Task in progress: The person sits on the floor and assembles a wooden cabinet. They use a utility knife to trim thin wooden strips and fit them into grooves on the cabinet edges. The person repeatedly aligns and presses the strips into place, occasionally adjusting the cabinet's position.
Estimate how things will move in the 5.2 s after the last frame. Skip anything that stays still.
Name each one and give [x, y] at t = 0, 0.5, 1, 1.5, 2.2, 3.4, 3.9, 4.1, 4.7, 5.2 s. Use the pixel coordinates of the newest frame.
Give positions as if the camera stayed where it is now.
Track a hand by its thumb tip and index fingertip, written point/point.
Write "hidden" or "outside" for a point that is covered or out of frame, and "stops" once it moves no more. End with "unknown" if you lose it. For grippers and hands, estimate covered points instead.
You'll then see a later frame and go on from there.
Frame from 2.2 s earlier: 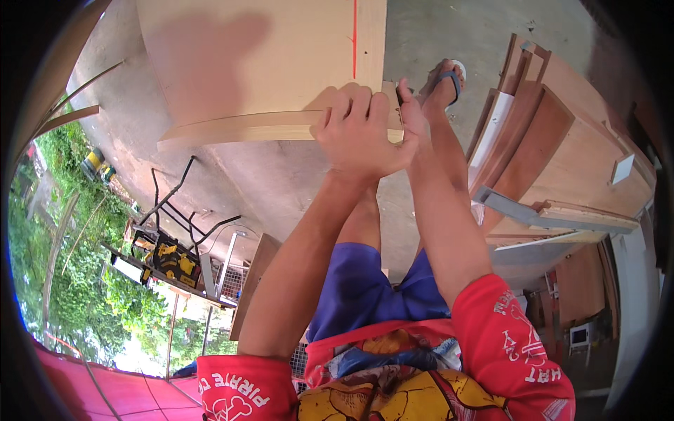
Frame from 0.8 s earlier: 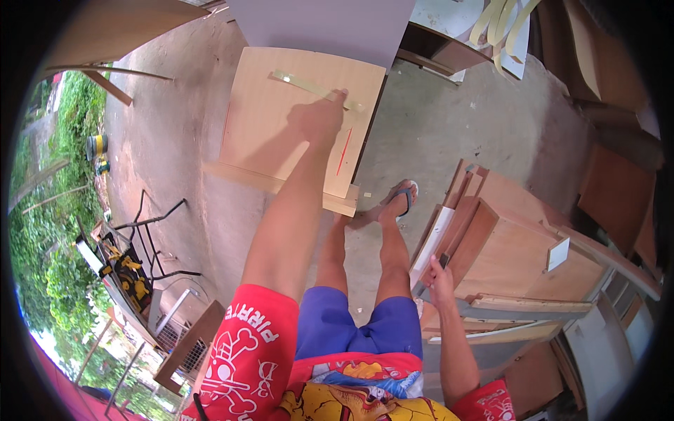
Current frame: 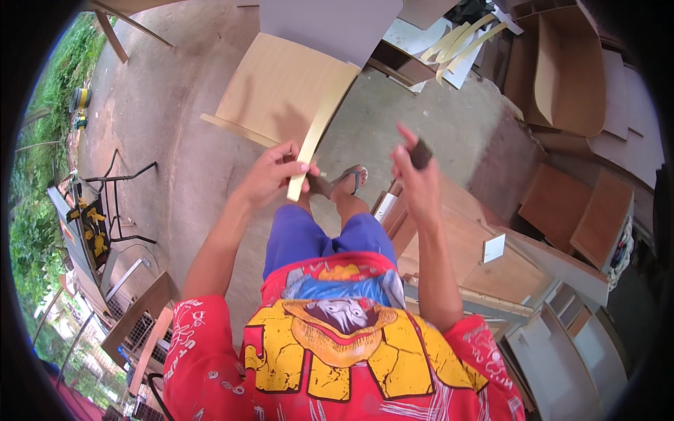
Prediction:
light wood edge banding strip: [313, 137] [173, 254] [147, 229] [153, 224] [241, 236] [240, 212] [247, 214] [244, 220] [273, 203] [308, 199]
dark flat metal blade: [420, 155] [201, 161] [153, 153] [146, 189] [356, 245] [247, 225] hidden hidden hidden [289, 236]
left hand: [306, 165]/[296, 165] [171, 279]/[169, 270] [133, 252]/[144, 245] [150, 247]/[158, 245] [172, 226]/[189, 230] [234, 236]/[251, 219] [270, 229]/[282, 217] [283, 229]/[297, 217] [281, 210]/[288, 207] [320, 206]/[325, 206]
right hand: [393, 151]/[395, 132] [171, 175]/[175, 154] [141, 158]/[150, 145] [126, 188]/[139, 162] [346, 230]/[341, 222] [245, 216]/[244, 211] [206, 165]/[217, 167] [187, 171]/[200, 169] [175, 200]/[183, 203] [292, 225]/[295, 225]

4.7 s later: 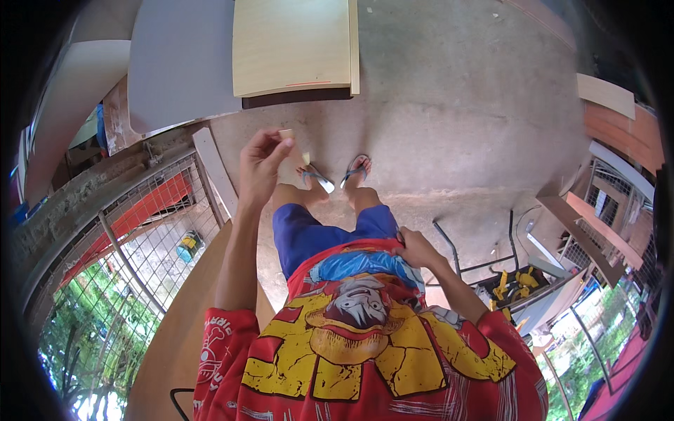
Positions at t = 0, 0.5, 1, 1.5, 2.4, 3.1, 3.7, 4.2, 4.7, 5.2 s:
light wood edge banding strip: [296, 149] [315, 102] [296, 121] [304, 113] [370, 105] [370, 96] [371, 93] [367, 91] stops
dark flat metal blade: hidden [407, 96] [391, 89] [376, 84] [385, 114] [387, 104] stops
left hand: [289, 140]/[287, 133] [307, 88]/[307, 83] [275, 89]/[281, 88] [281, 91]/[283, 85] [364, 98]/[367, 92] [369, 88]/[373, 82] [368, 87]/[370, 82] [363, 85]/[363, 81] stops
right hand: [394, 254]/[401, 243] [386, 98]/[390, 93] [355, 77]/[370, 59] [364, 83]/[372, 66] [369, 105]/[373, 101] [371, 93]/[377, 85] [368, 91]/[372, 86] stops

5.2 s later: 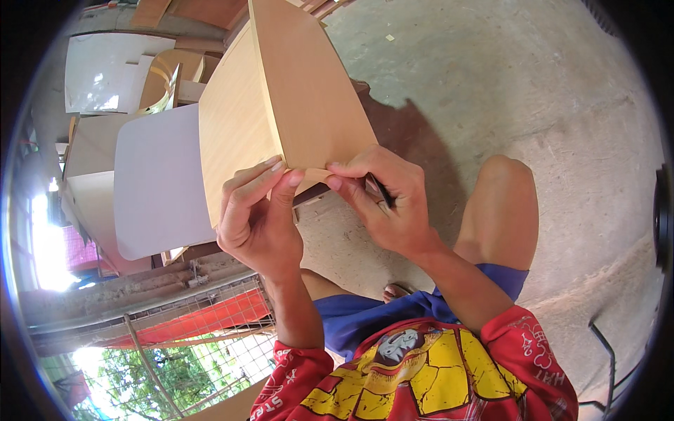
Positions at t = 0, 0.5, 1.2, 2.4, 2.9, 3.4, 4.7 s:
light wood edge banding strip: [319, 175] [320, 172] [327, 171] [343, 171] [343, 172] [336, 172] [332, 162]
dark flat metal blade: [381, 191] [384, 182] [387, 182] [410, 183] [415, 177] [402, 180] [391, 184]
left hand: [297, 171]/[279, 168] [299, 165]/[284, 155] [302, 165]/[300, 162] [291, 168]/[297, 160] [305, 175]/[300, 163] [325, 172]/[304, 146] [316, 156]/[305, 141]
right hand: [336, 178]/[335, 168] [335, 176]/[340, 170] [335, 180]/[356, 170] [383, 177]/[384, 171] [381, 175]/[390, 165] [348, 181]/[363, 159] [355, 160]/[353, 158]

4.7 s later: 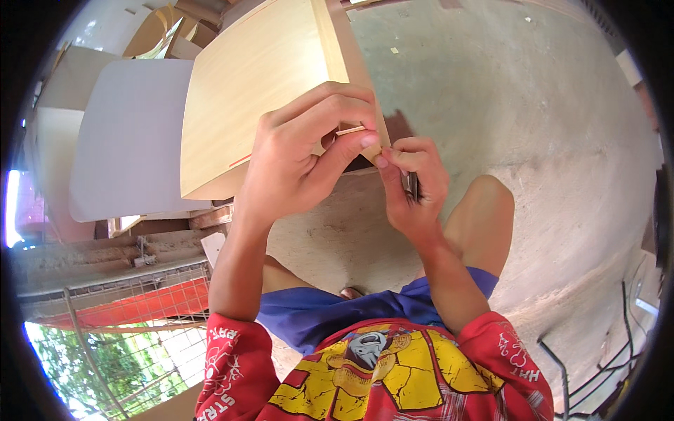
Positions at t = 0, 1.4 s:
light wood edge banding strip: [371, 152] [389, 127]
dark flat metal blade: [412, 185] [446, 100]
left hand: [369, 141]/[367, 124] [400, 150]/[341, 68]
right hand: [379, 157]/[384, 154] [398, 147]/[383, 100]

